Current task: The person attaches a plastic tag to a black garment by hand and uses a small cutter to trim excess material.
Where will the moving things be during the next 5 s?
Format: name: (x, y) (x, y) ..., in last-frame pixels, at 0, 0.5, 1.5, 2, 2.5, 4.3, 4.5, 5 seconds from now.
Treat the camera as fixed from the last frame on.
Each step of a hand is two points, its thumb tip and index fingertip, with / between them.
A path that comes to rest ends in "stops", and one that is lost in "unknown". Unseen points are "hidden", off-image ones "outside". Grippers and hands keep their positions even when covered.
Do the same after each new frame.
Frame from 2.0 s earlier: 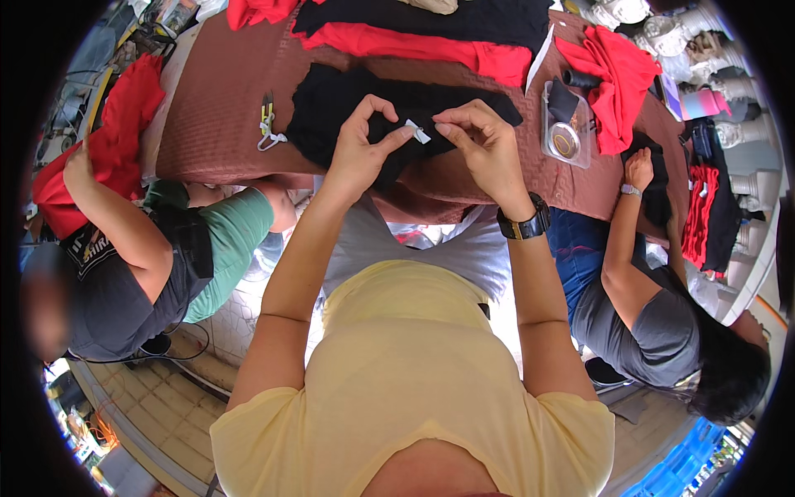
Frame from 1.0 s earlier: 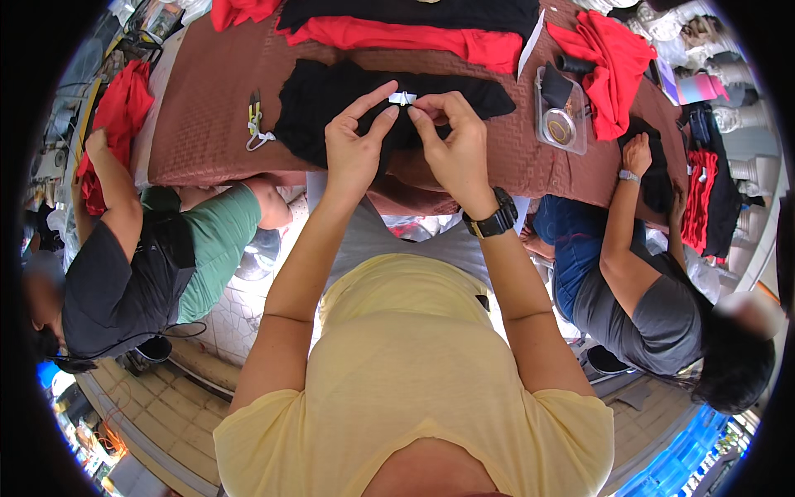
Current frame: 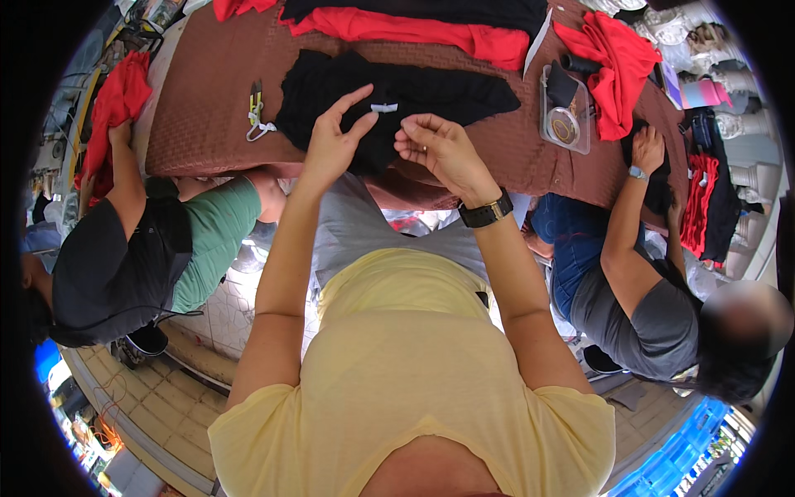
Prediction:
left hand: (374, 115)/(369, 85) (376, 169)/(375, 168) (380, 178)/(383, 175) (379, 180)/(382, 178) (372, 176)/(380, 174) (364, 181)/(367, 179) (347, 158)/(334, 165) (364, 139)/(382, 134)
right hand: (410, 124)/(403, 124) (416, 143)/(401, 137) (394, 171)/(399, 136) (393, 172)/(409, 129) (398, 170)/(412, 139) (393, 175)/(395, 171) (391, 174)/(392, 169) (421, 136)/(419, 135)

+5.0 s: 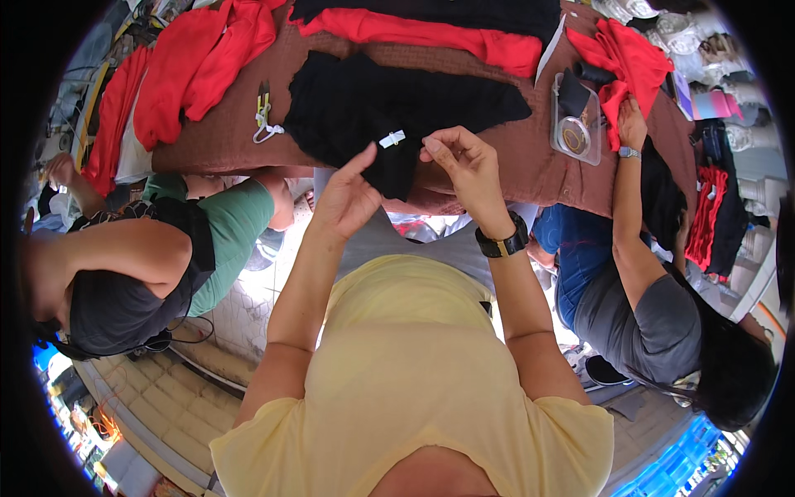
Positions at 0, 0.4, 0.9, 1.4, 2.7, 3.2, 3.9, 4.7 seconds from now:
left hand: (370, 145)/(388, 140) (409, 136)/(407, 135) (419, 123)/(418, 115) (405, 114)/(405, 104) (390, 99)/(383, 89) (393, 99)/(389, 91) (388, 98)/(384, 81) (386, 91)/(381, 86)
right hand: (428, 143)/(426, 142) (451, 118)/(451, 121) (478, 92)/(476, 92) (489, 74)/(478, 78) (485, 103)/(478, 107) (438, 138)/(432, 138) (418, 150)/(417, 148) (461, 113)/(455, 113)

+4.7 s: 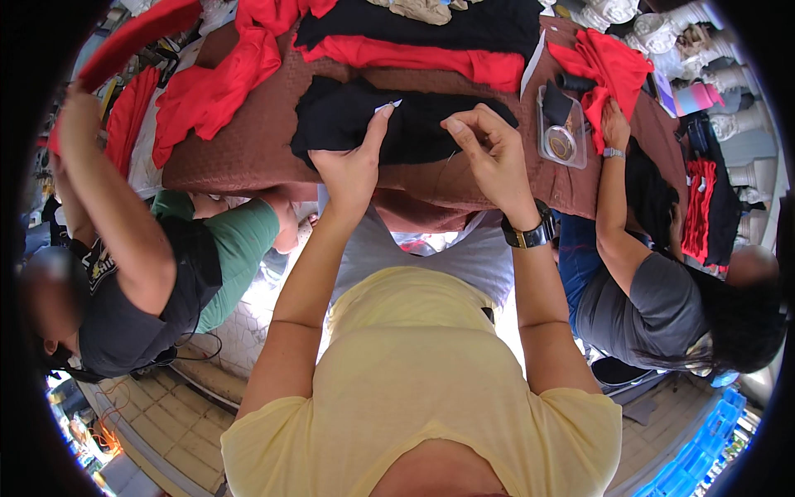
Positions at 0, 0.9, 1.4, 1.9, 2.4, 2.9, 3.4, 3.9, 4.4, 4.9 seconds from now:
left hand: (385, 108)/(381, 104) (398, 121)/(395, 110) (408, 145)/(406, 129) (405, 145)/(405, 134) (400, 141)/(402, 128) (405, 149)/(404, 130) (403, 150)/(404, 130) (401, 152)/(402, 132) (411, 153)/(410, 131) (412, 147)/(411, 125)
right hand: (451, 125)/(446, 125) (481, 109)/(478, 103) (424, 120)/(422, 128) (414, 125)/(414, 137) (434, 107)/(425, 106) (420, 123)/(421, 113) (421, 127)/(431, 109) (419, 134)/(431, 117) (430, 134)/(444, 130) (443, 126)/(451, 110)

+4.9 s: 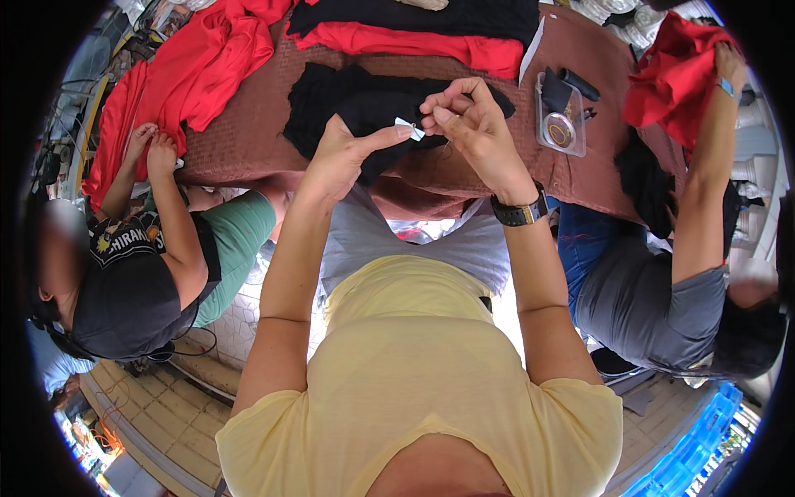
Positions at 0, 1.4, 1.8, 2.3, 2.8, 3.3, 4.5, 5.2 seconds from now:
green thread snips: hidden hidden hidden hidden hidden (551, 116) (436, 129) (391, 135)
left hand: (405, 132)/(404, 111) (358, 112)/(345, 103) (387, 125)/(376, 108) (397, 123)/(394, 118) (387, 120)/(382, 121) (375, 118)/(379, 123) (380, 125)/(385, 125) (378, 129)/(382, 129)
right hand: (437, 111)/(445, 94) (400, 118)/(413, 114) (399, 118)/(410, 112) (422, 113)/(433, 106) (537, 111)/(552, 114) (537, 109)/(547, 114) (445, 134)/(443, 131) (399, 143)/(386, 159)

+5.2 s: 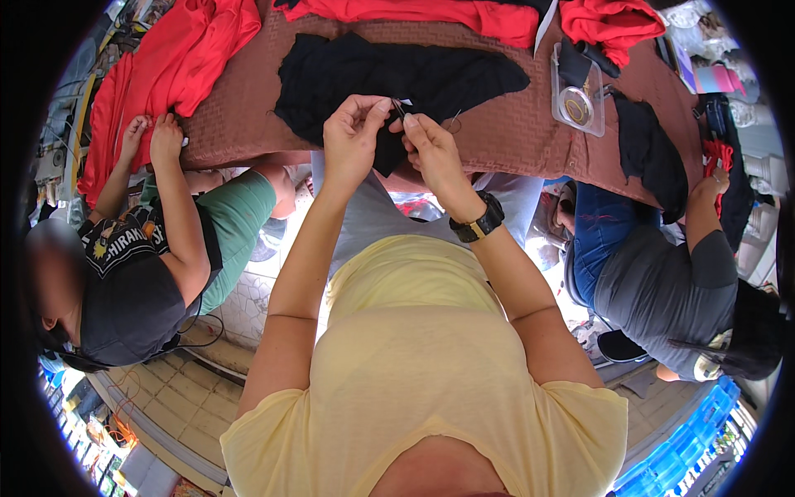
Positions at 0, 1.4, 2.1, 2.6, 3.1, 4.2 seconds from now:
green thread snips: (401, 114) (509, 118) stops
left hand: (384, 103)/(388, 102) (374, 133)/(361, 143) (401, 107)/(390, 114) (405, 106)/(380, 115) (412, 106)/(397, 99) (408, 98)/(411, 87)
right hand: (408, 118)/(393, 135) (452, 110)/(467, 94) (421, 110)/(419, 110) (432, 109)/(436, 109) (427, 121)/(429, 121) (422, 89)/(424, 91)

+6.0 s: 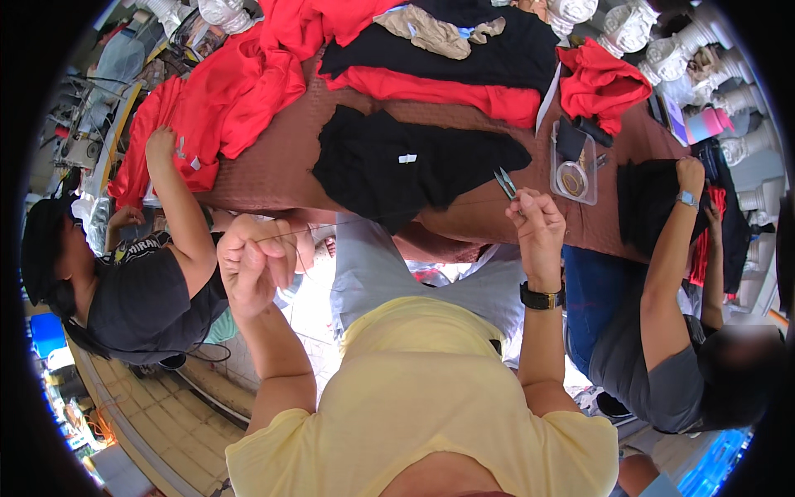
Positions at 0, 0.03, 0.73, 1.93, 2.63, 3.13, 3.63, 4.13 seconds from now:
thin dark thread: (311, 229) (309, 229) (429, 230) (419, 214) (418, 209) (409, 223) (393, 234) (394, 222)
left hand: (250, 246)/(270, 256) (245, 245)/(265, 255) (414, 245)/(436, 200) (387, 182)/(383, 164) (402, 215)/(404, 173) (398, 232)/(402, 187) (391, 235)/(375, 205) (389, 228)/(380, 204)
right hand: (527, 198)/(526, 201) (530, 199)/(529, 203) (445, 218)/(438, 213) (437, 236)/(436, 234) (428, 208)/(424, 205) (420, 216)/(409, 210) (405, 230)/(387, 224) (404, 222)/(394, 217)

